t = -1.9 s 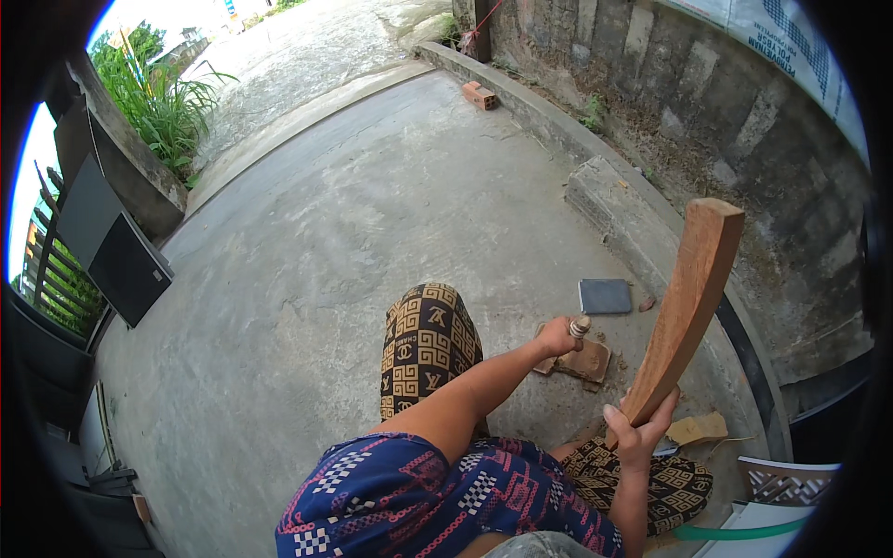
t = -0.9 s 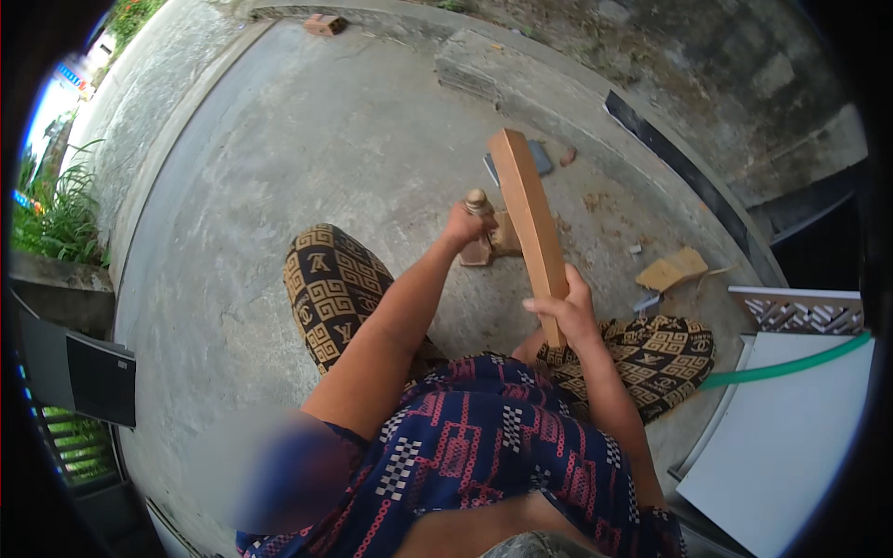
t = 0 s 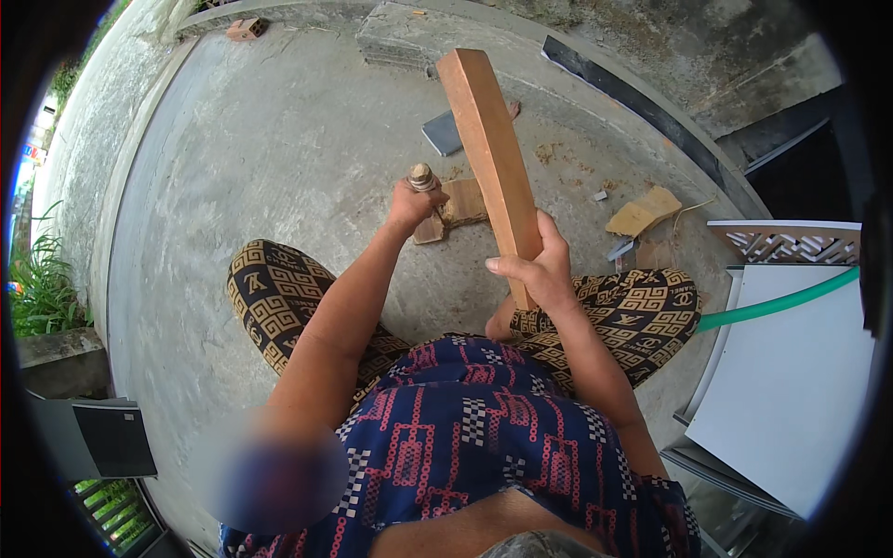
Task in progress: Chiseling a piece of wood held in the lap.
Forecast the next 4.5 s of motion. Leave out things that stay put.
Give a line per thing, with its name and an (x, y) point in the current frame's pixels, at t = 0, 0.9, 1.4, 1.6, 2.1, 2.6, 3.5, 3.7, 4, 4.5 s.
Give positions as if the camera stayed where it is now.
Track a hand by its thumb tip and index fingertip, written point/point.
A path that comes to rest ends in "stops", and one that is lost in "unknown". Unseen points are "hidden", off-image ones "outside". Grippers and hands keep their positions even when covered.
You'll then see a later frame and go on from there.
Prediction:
long wooden mallet stick: (497, 167) (453, 198) (514, 227) (527, 199) (524, 174) (470, 180) (523, 183) (519, 184) (518, 169) (492, 169)
wood-handled chisel: (426, 188) (420, 194) (408, 195) (422, 185) (439, 196) (450, 197) (439, 182) (435, 190) (437, 194) (447, 199)
left hand: (446, 194)/(439, 189) (450, 197)/(445, 190) (417, 187)/(410, 184) (440, 190)/(432, 176) (457, 206)/(452, 196) (473, 206)/(469, 188) (453, 193)/(446, 183) (446, 202)/(441, 192) (451, 207)/(445, 192) (459, 211)/(458, 193)
right hand: (496, 260)/(515, 211) (491, 279)/(510, 227) (508, 244)/(508, 250) (513, 236)/(521, 232) (508, 247)/(525, 215) (494, 284)/(518, 225) (507, 250)/(523, 227) (506, 253)/(520, 228) (503, 262)/(524, 223) (492, 284)/(508, 234)

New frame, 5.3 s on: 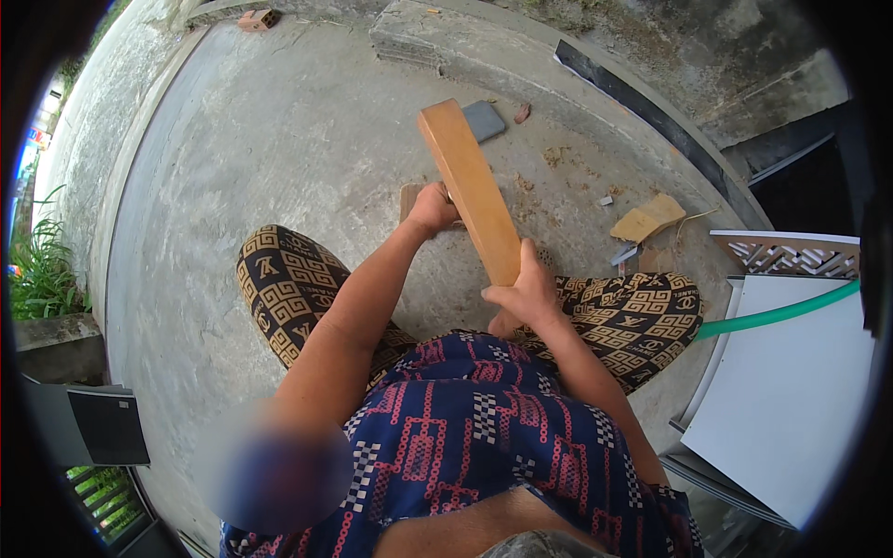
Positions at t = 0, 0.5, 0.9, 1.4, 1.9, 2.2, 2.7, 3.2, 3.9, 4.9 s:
long wooden mallet stick: (473, 193) (510, 208) (504, 203) (438, 210) (450, 197) (539, 138) (496, 202) (496, 195) (485, 200) (484, 200)
wood-handled chisel: (446, 197) (432, 180) (432, 188) (435, 189) (439, 189) (441, 189) (413, 179) (421, 181) stops
left hand: (464, 211)/(465, 192) (438, 187)/(435, 177) (442, 204)/(439, 186) (444, 194)/(442, 179) (446, 202)/(445, 182) (448, 203)/(448, 184) (429, 187)/(417, 177) (433, 196)/(423, 182) stops
right hand: (492, 289)/(516, 251) (496, 265)/(511, 246) (495, 266)/(510, 238) (475, 299)/(492, 250) (481, 287)/(498, 244) (490, 276)/(519, 223) (486, 269)/(499, 242) (490, 260)/(503, 235) (482, 270)/(498, 240) (482, 269)/(498, 238)

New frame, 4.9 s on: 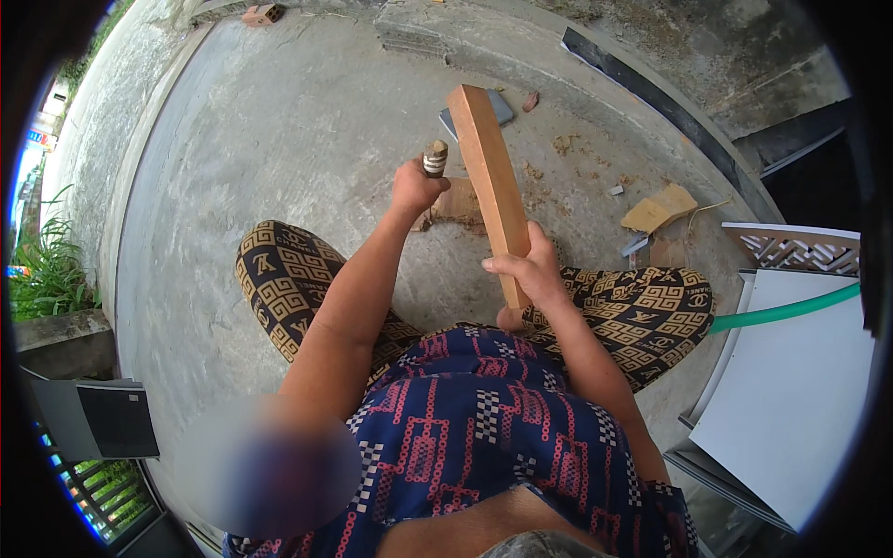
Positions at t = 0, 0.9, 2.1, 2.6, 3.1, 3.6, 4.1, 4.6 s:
long wooden mallet stick: (493, 188) (484, 189) (454, 191) (457, 186) (455, 190) (507, 170) (507, 170) (458, 186)
wood-handled chisel: (434, 169) (435, 177) hidden (424, 185) (420, 182) (411, 168) (428, 178) (420, 179)
left hand: (446, 186)/(434, 169) (442, 193)/(435, 180) (445, 194)/(446, 180) (438, 198)/(439, 187) (442, 193)/(443, 182) (425, 173)/(422, 158) (441, 192)/(443, 179) (458, 184)/(456, 171)
right hand: (491, 259)/(508, 227) (487, 264)/(502, 232) (489, 280)/(508, 231) (488, 276)/(507, 228) (486, 280)/(503, 239) (503, 253)/(515, 222) (503, 253)/(516, 220) (494, 273)/(510, 228)

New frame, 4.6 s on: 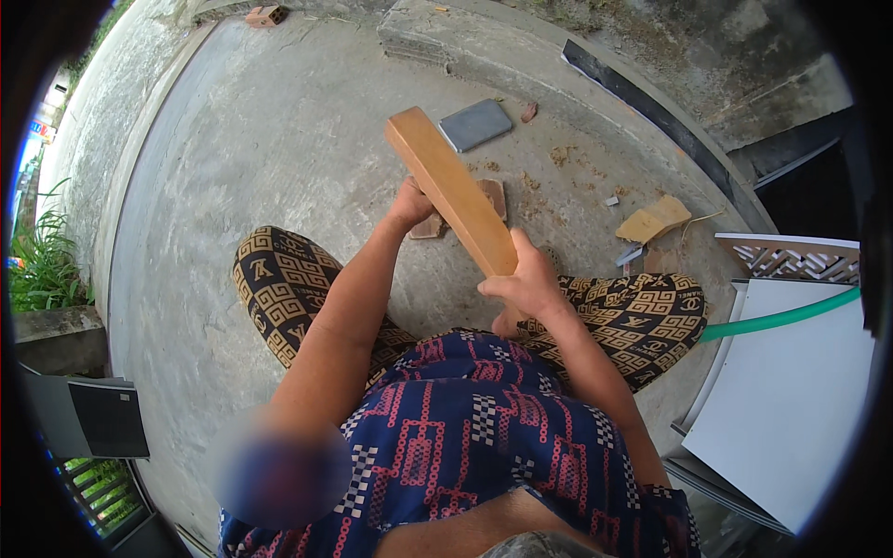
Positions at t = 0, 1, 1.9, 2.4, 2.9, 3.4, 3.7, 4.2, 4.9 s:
long wooden mallet stick: (455, 195) (500, 238) (499, 234) (500, 232) (461, 184) (458, 189) (466, 155) (440, 211) (497, 234)
wood-handled chisel: (416, 187) (400, 189) (436, 189) (434, 188) (432, 188) (427, 186) (436, 187) stops
left hand: (454, 192)/(452, 179) (421, 176)/(415, 179) (451, 205)/(447, 194) (449, 200)/(446, 191) (456, 199)/(451, 186) (457, 197)/(453, 183) (460, 194)/(457, 184) (443, 182)/(440, 178) (449, 190)/(443, 187)
right hand: (489, 282)/(506, 237) (486, 258)/(492, 263) (484, 257)/(492, 260) (486, 255)/(491, 257) (488, 276)/(512, 235) (487, 280)/(511, 231) (485, 286)/(508, 224) (468, 295)/(481, 248) (488, 258)/(497, 257)

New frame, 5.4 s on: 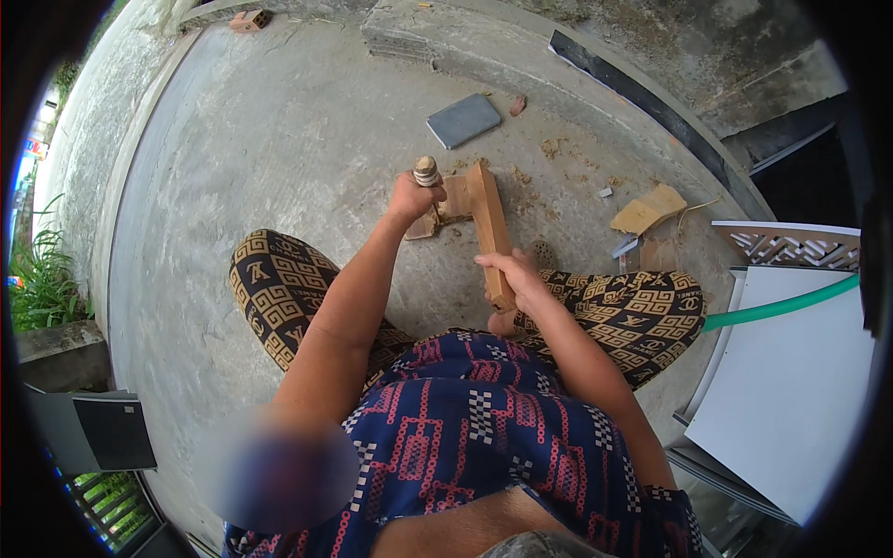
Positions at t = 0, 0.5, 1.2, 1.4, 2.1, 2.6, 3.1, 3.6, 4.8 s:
long wooden mallet stick: (490, 230) (495, 198) (542, 135) (464, 187) (496, 194) (503, 214) (485, 143) (490, 146) (513, 175)
wood-handled chisel: (428, 183) (440, 187) (451, 188) (446, 186) (429, 179) (428, 178) (435, 185) (435, 183) (399, 175)
left hand: (442, 193)/(437, 187) (452, 201)/(448, 192) (461, 205)/(460, 185) (464, 203)/(462, 183) (442, 190)/(438, 185) (441, 189)/(437, 184) (449, 198)/(446, 186) (447, 198)/(445, 188) (412, 192)/(406, 187)
right hand: (479, 257)/(491, 254) (484, 255)/(500, 234) (502, 273)/(529, 214) (490, 281)/(510, 239) (486, 260)/(498, 237) (489, 248)/(496, 244) (489, 262)/(515, 210) (489, 266)/(516, 214) (502, 240)/(513, 219)

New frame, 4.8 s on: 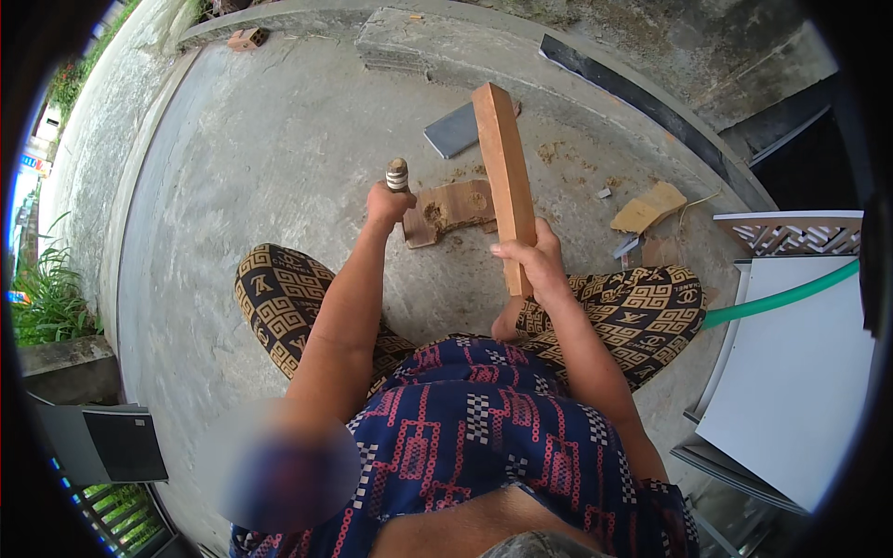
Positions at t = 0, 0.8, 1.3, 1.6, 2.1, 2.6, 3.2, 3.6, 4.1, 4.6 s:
long wooden mallet stick: (507, 181) (508, 178) (482, 158) (466, 164) (490, 175) (489, 189) (529, 181) (493, 160) (507, 163) (490, 166)
wood-handled chisel: (399, 187) (433, 180) (442, 184) (443, 184) (446, 178) (435, 179) (443, 182) (454, 185) (462, 184) (455, 186)
left hand: (412, 203)/(406, 198) (452, 191)/(445, 177) (458, 195)/(452, 183) (461, 195)/(454, 183) (464, 190)/(457, 179) (453, 183)/(447, 177) (465, 193)/(456, 184) (475, 196)/(468, 186) stops
right hand: (498, 245)/(510, 225) (499, 249)/(517, 218) (496, 264)/(526, 216) (490, 274)/(514, 215) (507, 266)/(528, 214) (499, 271)/(514, 232) (520, 243)/(533, 222) (508, 265)/(537, 221) (501, 268)/(532, 223) (497, 272)/(529, 230)

